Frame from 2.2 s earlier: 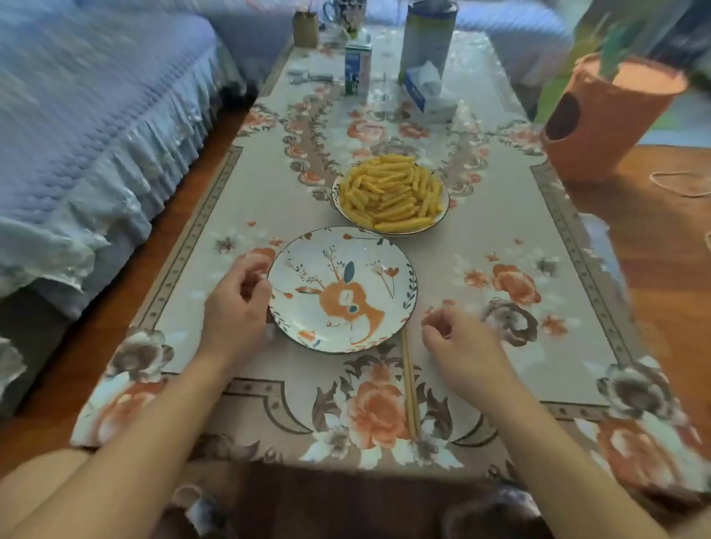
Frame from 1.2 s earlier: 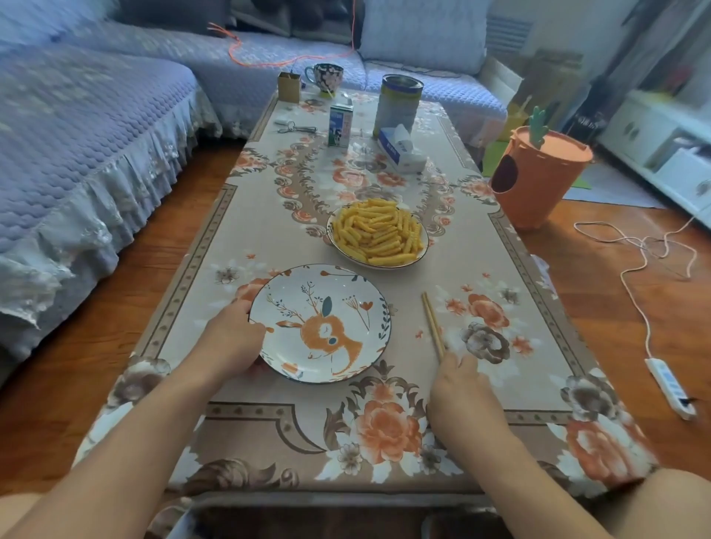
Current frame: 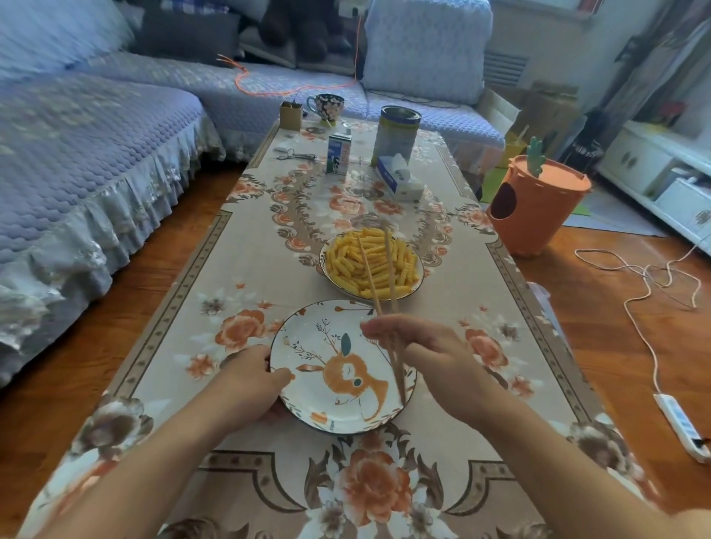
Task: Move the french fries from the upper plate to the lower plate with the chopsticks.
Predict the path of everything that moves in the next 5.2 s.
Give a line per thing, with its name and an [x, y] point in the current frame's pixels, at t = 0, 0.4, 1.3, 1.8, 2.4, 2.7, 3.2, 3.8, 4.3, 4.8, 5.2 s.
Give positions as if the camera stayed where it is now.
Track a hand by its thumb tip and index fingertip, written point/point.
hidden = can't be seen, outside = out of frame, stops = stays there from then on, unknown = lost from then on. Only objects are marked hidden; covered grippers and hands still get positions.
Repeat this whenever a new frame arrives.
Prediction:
pair of wooden chopsticks: [390, 322] [458, 262] [470, 247] [460, 252] [465, 249] [434, 282] [457, 256] [457, 237] [437, 238] [455, 235] [465, 232]
crinkle-cut french fry: hidden hidden [397, 285] [393, 283] [377, 291] [357, 314] [356, 320] stops
crinkle-cut french fry: hidden hidden hidden hidden hidden hidden hidden [374, 285] [361, 321] stops
left hand: [287, 365]/[300, 368] [283, 356]/[285, 373] [254, 305]/[247, 298] [249, 310]/[243, 299] stops
right hand: [408, 357]/[365, 327] [433, 245]/[427, 270] [460, 221]/[440, 245] [446, 231]/[437, 253] [458, 220]/[440, 248] [425, 255]/[412, 283] [466, 228]/[439, 248] [465, 204]/[437, 241] [418, 213]/[417, 239] [442, 213]/[432, 236] [459, 207]/[444, 238]

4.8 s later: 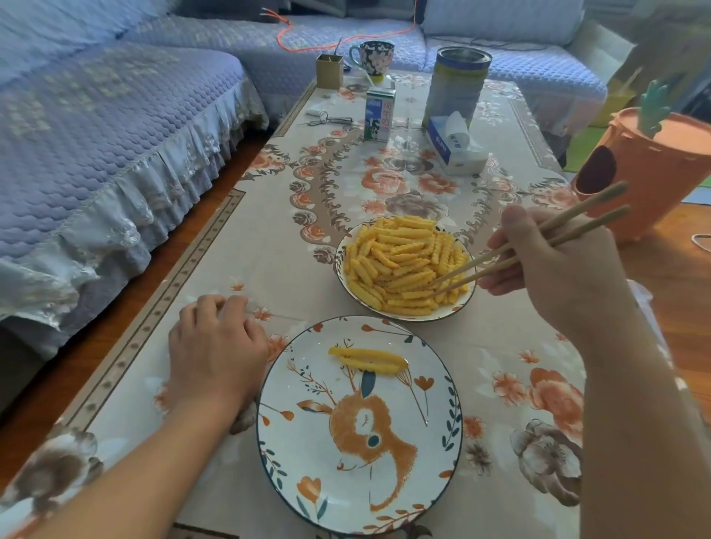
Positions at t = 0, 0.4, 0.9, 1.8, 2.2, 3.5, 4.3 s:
pair of wooden chopsticks: [531, 243] [549, 240] [510, 256] [533, 249] [476, 279] [464, 299] [516, 254]
crinkle-cut french fry: hidden [422, 290] [373, 345] stops
crinkle-cut french fry: hidden hidden hidden [399, 320] [370, 374] stops
crinkle-cut french fry: hidden hidden hidden hidden hidden [373, 398] [373, 382]
right hand: [510, 205]/[492, 241] [542, 196]/[511, 244] [495, 205]/[476, 254] [528, 196]/[498, 252] [446, 238]/[448, 276] [441, 248]/[437, 303] [492, 217]/[479, 255]

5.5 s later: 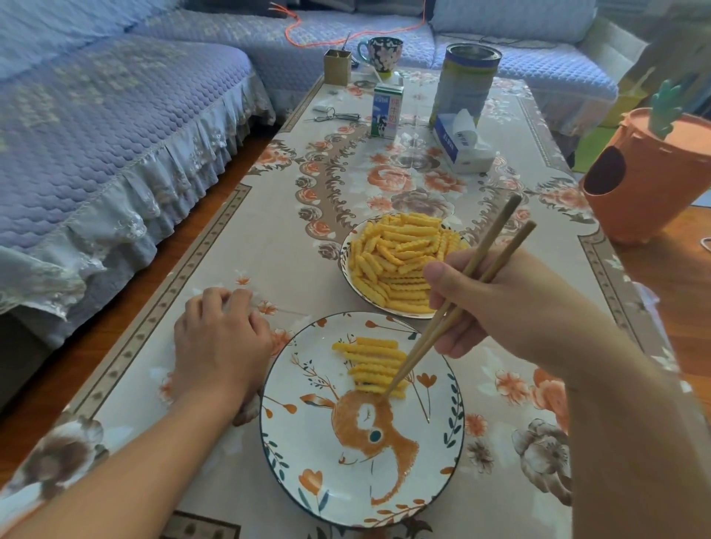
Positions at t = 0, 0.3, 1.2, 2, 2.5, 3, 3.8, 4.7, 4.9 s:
pair of wooden chopsticks: [455, 303] [491, 267] [494, 240] [399, 276] [428, 270] [512, 240] [499, 241] [453, 276] [498, 240]
short crinkle-cut french fry: hidden hidden hidden [308, 298] [322, 324] [329, 351] stops
crinkle-cut french fry: hidden hidden hidden hidden hidden hidden [387, 276] [324, 371] [323, 383]
right hand: [422, 261]/[433, 306] [486, 210]/[469, 258] [496, 193]/[456, 234] [391, 245]/[372, 265] [434, 220]/[402, 263] [507, 192]/[474, 228] [504, 189]/[467, 231] [439, 227]/[426, 269] [497, 191]/[465, 232]

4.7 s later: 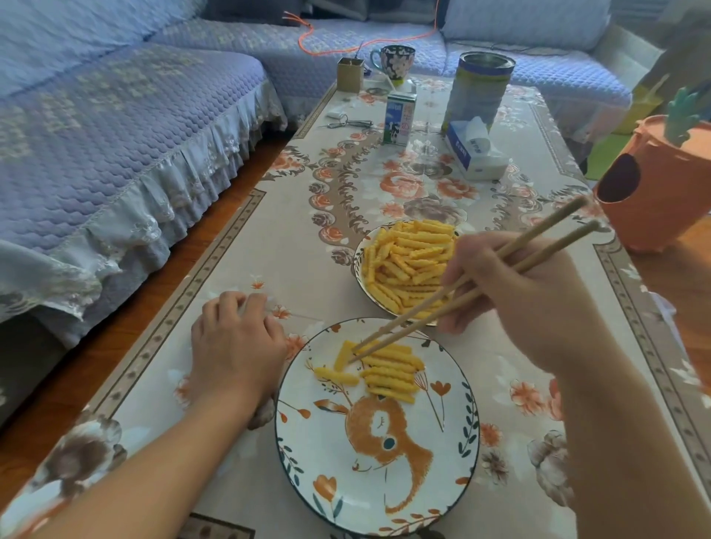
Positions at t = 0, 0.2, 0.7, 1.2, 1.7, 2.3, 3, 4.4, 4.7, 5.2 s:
pair of wooden chopsticks: [473, 284] [517, 250] [478, 267] [503, 262] [495, 265] [483, 278] [443, 295] [501, 294] [481, 301] [558, 252]
crinkle-cut french fry: hidden [383, 296] [383, 296] [389, 301] [387, 302] [363, 350] [341, 375] stops
crinkle-cut french fry: hidden hidden hidden hidden hidden hidden hidden [390, 392] [388, 398] [381, 418]
right hand: [459, 236]/[445, 277] [517, 201]/[483, 241] [475, 223]/[454, 258] [504, 213]/[473, 257] [493, 216]/[470, 259] [490, 213]/[465, 274] [434, 242]/[425, 288] [494, 224]/[480, 288] [455, 251]/[459, 300] [543, 202]/[519, 252]

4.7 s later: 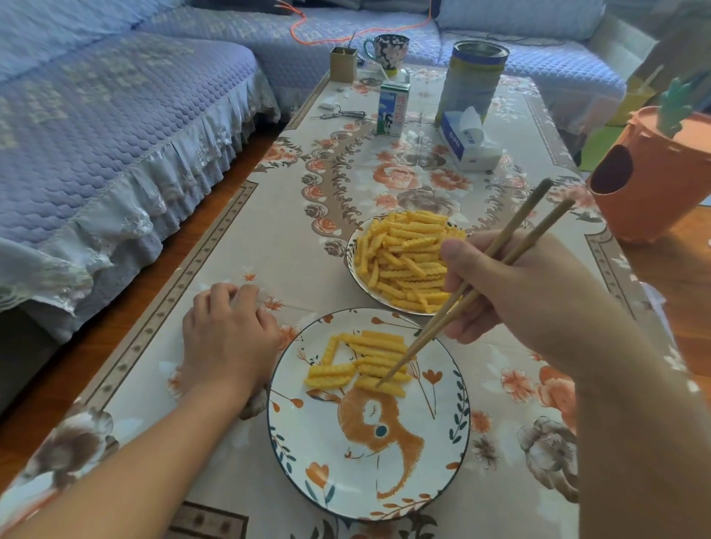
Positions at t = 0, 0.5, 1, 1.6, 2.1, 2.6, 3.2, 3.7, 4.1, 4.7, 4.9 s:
pair of wooden chopsticks: [471, 289] [547, 240] [540, 238] [456, 266] [530, 232] [512, 262] [568, 238] [541, 242] [517, 261] [438, 314] [451, 301]
crinkle-cut french fry: [380, 387] [373, 406] [373, 406] [373, 406] [373, 406] [373, 406] [373, 406] [373, 406] [373, 406] [373, 406] [383, 392]
short crinkle-cut french fry: hidden hidden [423, 296] [343, 345] stops
crinkle-cut french fry: hidden hidden hidden hidden hidden [412, 349] [418, 374] stops
crinkle-cut french fry: hidden hidden hidden hidden hidden hidden [427, 297] [428, 295] [393, 355] [370, 419] [381, 402]
right hand: [445, 239]/[449, 288] [533, 189]/[509, 240] [531, 187]/[508, 234] [451, 206]/[436, 258] [533, 181]/[502, 223] [498, 204]/[482, 265] [558, 185]/[532, 235] [529, 196]/[507, 238] [510, 192]/[489, 260] [400, 272]/[417, 313] [415, 260]/[430, 301]

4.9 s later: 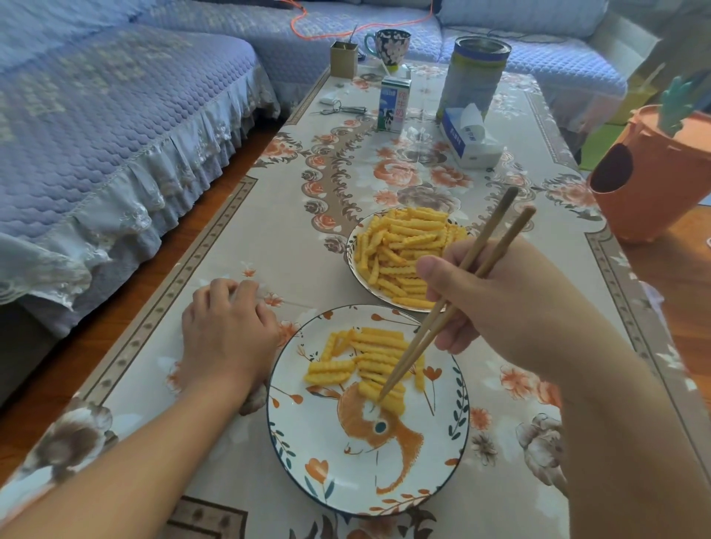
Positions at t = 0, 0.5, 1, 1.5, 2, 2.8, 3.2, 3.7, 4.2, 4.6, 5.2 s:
pair of wooden chopsticks: [452, 298] [539, 225] [544, 226] [391, 322] [531, 231] [541, 238] [545, 235] [488, 300] [464, 319] [447, 316] [436, 298]
crinkle-cut french fry: hidden hidden [415, 245] [330, 406] [335, 393] stops
long crinkle-cut french fry: hidden hidden hidden hidden hidden [415, 270] [416, 271] [372, 411] [384, 417] [382, 406] [384, 407]
right hand: [416, 256]/[431, 298] [549, 169]/[513, 203] [549, 175]/[510, 212] [357, 283]/[370, 321] [500, 183]/[493, 218] [531, 193]/[513, 225] [545, 182]/[526, 220] [461, 243]/[465, 302] [422, 276]/[443, 321] [409, 275]/[426, 317] [417, 246]/[417, 288]

